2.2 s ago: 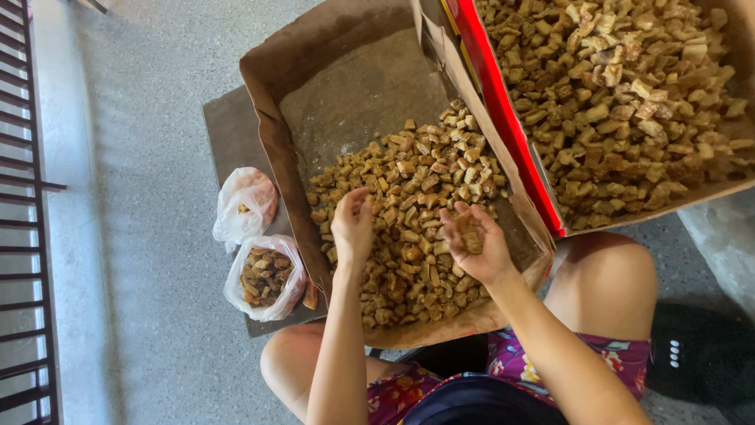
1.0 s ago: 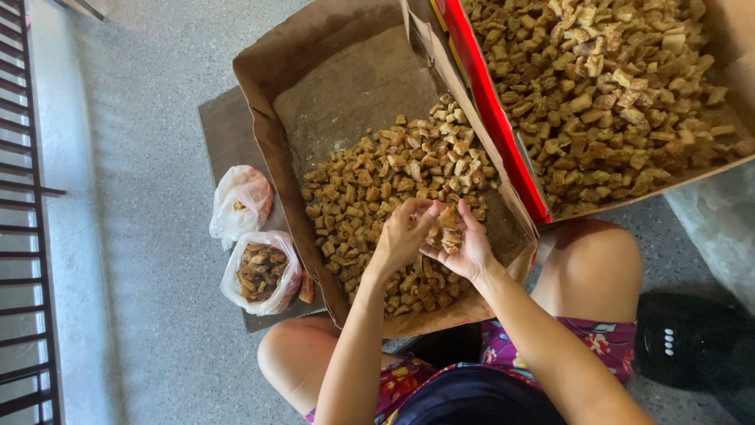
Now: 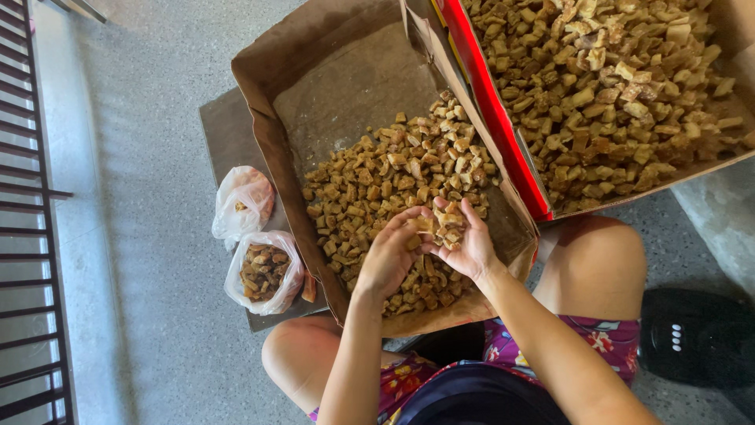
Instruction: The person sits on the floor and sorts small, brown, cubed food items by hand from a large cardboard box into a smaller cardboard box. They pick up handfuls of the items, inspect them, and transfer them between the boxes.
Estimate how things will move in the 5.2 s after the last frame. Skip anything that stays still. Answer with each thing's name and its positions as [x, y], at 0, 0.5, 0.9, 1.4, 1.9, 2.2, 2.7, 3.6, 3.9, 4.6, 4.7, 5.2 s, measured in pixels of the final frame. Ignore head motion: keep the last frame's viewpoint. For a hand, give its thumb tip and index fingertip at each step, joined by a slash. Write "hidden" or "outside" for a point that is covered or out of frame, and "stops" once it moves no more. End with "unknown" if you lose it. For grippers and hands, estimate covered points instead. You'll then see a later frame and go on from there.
handful of brown food cubes: [447, 226] [454, 227] [450, 228] [454, 224] [608, 24] hidden hidden hidden hidden hidden hidden hidden
left hand: [412, 223]/[425, 210] [432, 219]/[432, 200] [427, 209]/[425, 192] [397, 226]/[378, 209] [413, 237]/[392, 214] [433, 252]/[404, 214] [428, 246]/[412, 225] [407, 221]/[403, 188] [391, 218]/[393, 196] [419, 211]/[412, 221] [421, 213]/[414, 218] [411, 220]/[420, 217]
right hand: [467, 199]/[438, 200] [471, 202]/[440, 201] [468, 202]/[441, 201] [469, 195]/[444, 198] outside outside [452, 202]/[446, 200] [457, 200]/[428, 199] [459, 201]/[429, 199] [433, 224]/[428, 222] [434, 222]/[428, 219] [440, 216]/[428, 220]

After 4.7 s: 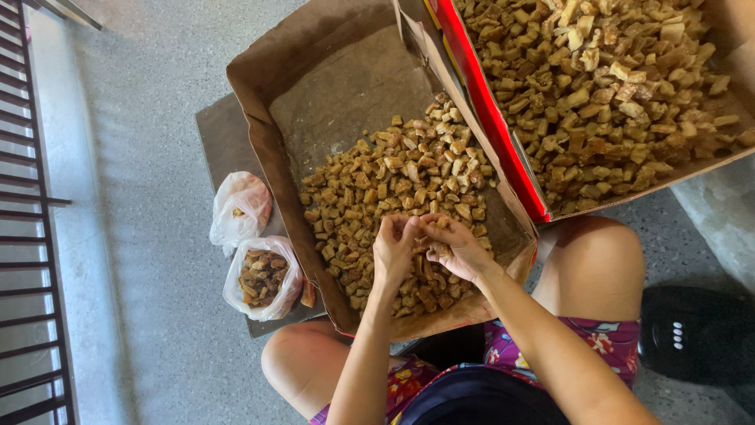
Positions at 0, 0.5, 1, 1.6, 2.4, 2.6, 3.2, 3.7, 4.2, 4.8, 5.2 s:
handful of brown food cubes: [436, 241] [435, 240] [443, 237] [452, 224] [458, 224] [462, 221] [456, 217] [448, 222] [449, 227] [457, 220] [627, 87]
left hand: [416, 218]/[410, 223] [407, 224]/[416, 221] [423, 234]/[428, 222] [411, 265]/[404, 238] [395, 216]/[394, 200] [422, 232]/[414, 206] [401, 253]/[390, 241] [407, 229]/[406, 223] [418, 222]/[420, 213] [425, 252]/[405, 223] [425, 256]/[410, 232]
right hand: [430, 226]/[424, 223] [435, 220]/[424, 224] [455, 206]/[424, 214] [471, 196]/[447, 196] [469, 198]/[454, 198] [478, 196]/[461, 193] [480, 194]/[451, 191] [474, 197]/[439, 198] [470, 199]/[438, 200] [474, 190]/[448, 193] [652, 46]/[637, 55]

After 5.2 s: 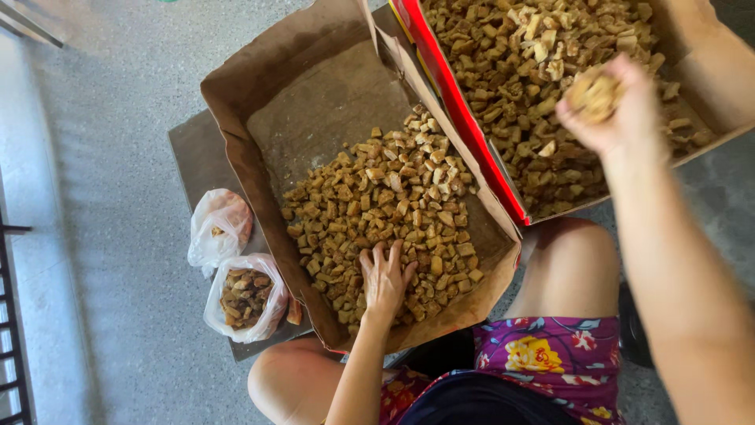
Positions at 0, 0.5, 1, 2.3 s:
left hand: [414, 264]/[398, 240] [384, 261]/[380, 244] [388, 224]/[394, 215] [408, 225]/[407, 218]
right hand: [612, 57]/[600, 65] [515, 111]/[512, 106] [427, 208]/[404, 218] [441, 213]/[412, 213]

